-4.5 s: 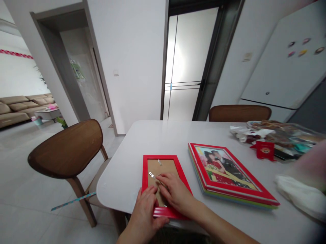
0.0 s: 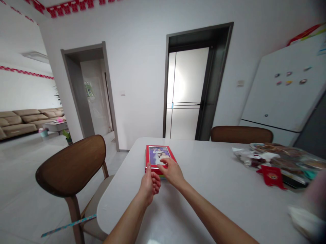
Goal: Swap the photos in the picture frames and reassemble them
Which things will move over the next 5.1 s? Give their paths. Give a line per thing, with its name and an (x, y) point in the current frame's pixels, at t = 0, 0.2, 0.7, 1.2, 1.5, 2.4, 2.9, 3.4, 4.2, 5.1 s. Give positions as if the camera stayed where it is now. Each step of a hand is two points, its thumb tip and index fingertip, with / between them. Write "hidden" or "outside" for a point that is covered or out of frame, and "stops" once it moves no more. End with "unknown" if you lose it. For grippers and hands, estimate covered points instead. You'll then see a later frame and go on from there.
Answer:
red picture frame for the purple wedding photo: (159, 158) (160, 159) (190, 214) (177, 227) (178, 229) (174, 225) (175, 224) (176, 224) (182, 224) (191, 219)
brown backing board with stand and clips: hidden hidden (192, 210) (180, 227) (179, 227) (175, 223) (175, 223) (177, 223) (146, 212) (137, 210)
purple wedding photo with cream printed back: (159, 157) (160, 158) hidden hidden hidden hidden hidden hidden (182, 224) (178, 206)
left hand: (150, 163)/(159, 179) (156, 173)/(159, 180) outside/(202, 225) outside (156, 222)/(154, 200) (155, 221)/(153, 200) (155, 222)/(154, 200) (155, 222)/(154, 200) (133, 203)/(135, 205) (188, 239)/(190, 209)
right hand: (160, 165)/(161, 166) (165, 177)/(161, 171) (203, 192)/(190, 184) (199, 223)/(190, 204) (194, 219)/(185, 209) (160, 205)/(159, 207) (171, 213)/(163, 205) outside/(170, 236) (189, 208)/(186, 195) (198, 204)/(197, 186)

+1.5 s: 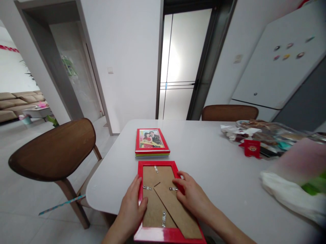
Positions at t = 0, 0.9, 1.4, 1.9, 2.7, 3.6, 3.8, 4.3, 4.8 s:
red picture frame for the purple wedding photo: (164, 199) (161, 197) (162, 196) (162, 196) (168, 196) (176, 191) stops
brown backing board with stand and clips: (165, 199) (160, 196) (161, 196) (162, 196) (132, 189) (113, 194) stops
purple wedding photo with cream printed back: hidden hidden hidden hidden (168, 195) (164, 181) (148, 183) (142, 189) (142, 186)
left hand: (144, 196)/(142, 177) (143, 195)/(142, 177) (142, 196)/(142, 177) (142, 196)/(142, 177) (119, 183)/(122, 184) (172, 210)/(176, 185) (142, 198)/(139, 176) (122, 207)/(121, 190) (141, 219)/(150, 190)
right hand: (180, 189)/(172, 182) (147, 181)/(147, 183) (158, 187)/(151, 180) (162, 213)/(156, 206) (175, 181)/(173, 170) (184, 178)/(184, 162) (187, 178)/(184, 165) (190, 180)/(188, 171) unknown

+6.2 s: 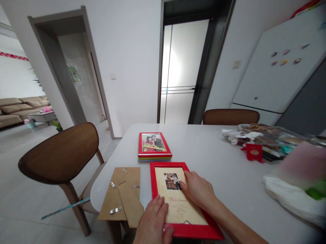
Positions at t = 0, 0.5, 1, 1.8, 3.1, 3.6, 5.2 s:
red picture frame for the purple wedding photo: (177, 195) (177, 195) (177, 195) (177, 192) (173, 193) (172, 192) (204, 182)
brown backing board with stand and clips: (124, 194) (124, 191) (178, 195) (180, 189) (174, 189) (171, 188) (232, 180)
left hand: (166, 230)/(169, 205) (106, 215)/(113, 197) (167, 224)/(167, 201) (176, 238)/(170, 213) (168, 238)/(166, 222) (168, 239)/(165, 222) (203, 220)/(186, 200)
right hand: (183, 179)/(185, 177) (127, 224)/(127, 198) (200, 220)/(188, 200) (190, 187)/(184, 184) (173, 206)/(163, 195) (162, 191)/(157, 189) (190, 186)/(186, 192)

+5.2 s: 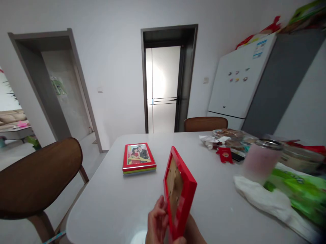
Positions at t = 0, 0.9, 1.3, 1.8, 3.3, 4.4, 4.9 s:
red picture frame for the purple wedding photo: (178, 191) (195, 185) stops
red picture frame for the red-dress couple photo: (138, 155) (138, 155) (138, 155) (137, 180) (149, 215) stops
red-dress couple photo with white back: (138, 155) (138, 155) (138, 155) (139, 178) hidden hidden hidden
left hand: (178, 231)/(165, 212) (179, 213)/(181, 195) (143, 188)/(139, 180) (131, 189)/(131, 180) (126, 223)/(126, 201) stops
right hand: (169, 197)/(167, 203) (208, 180)/(205, 177) (144, 171)/(142, 161) (141, 199)/(140, 186) (156, 198)/(153, 195) (146, 215)/(137, 208) (149, 225)/(145, 205)

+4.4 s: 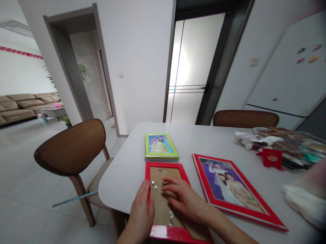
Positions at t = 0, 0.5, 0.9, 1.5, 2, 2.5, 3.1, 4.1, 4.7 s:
red picture frame for the red-dress couple photo: (171, 199) (172, 201) (174, 201) (174, 197) (181, 199) (175, 196) (176, 199) stops
brown backing board with stand and clips: (170, 197) (171, 198) (168, 191) (130, 190) (121, 184) stops
red-dress couple photo with white back: hidden hidden hidden (173, 197) (175, 190) (140, 189) (143, 193) (183, 195) (176, 197)
left hand: (150, 201)/(150, 182) (150, 202)/(151, 183) (158, 194)/(156, 181) (118, 186)/(117, 180) (192, 229)/(190, 193) (126, 200)/(122, 185) (132, 210)/(132, 192) (160, 200)/(157, 182) (153, 217)/(157, 193)
right hand: (171, 199)/(161, 191) (173, 208)/(169, 190) (175, 197)/(168, 181) (191, 188)/(185, 175) (189, 180)/(190, 163) (192, 184)/(188, 171) (180, 186)/(177, 173) (190, 181)/(183, 169) (184, 181)/(184, 176)

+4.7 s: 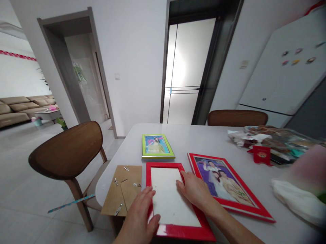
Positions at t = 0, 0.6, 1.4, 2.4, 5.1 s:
red picture frame for the red-dress couple photo: (172, 197) (172, 197) (170, 195) (169, 194) (230, 177)
brown backing board with stand and clips: (125, 191) (128, 188) (171, 194) (169, 193) hidden
red-dress couple photo with white back: (172, 196) (173, 196) hidden hidden (230, 175)
left hand: (150, 216)/(154, 192) (117, 205)/(119, 190) (169, 231)/(168, 209) (168, 242)/(166, 226) (214, 197)/(207, 177)
right hand: (180, 180)/(181, 175) (137, 210)/(134, 188) (191, 222)/(182, 203) (177, 219)/(171, 221) (240, 172)/(236, 169)

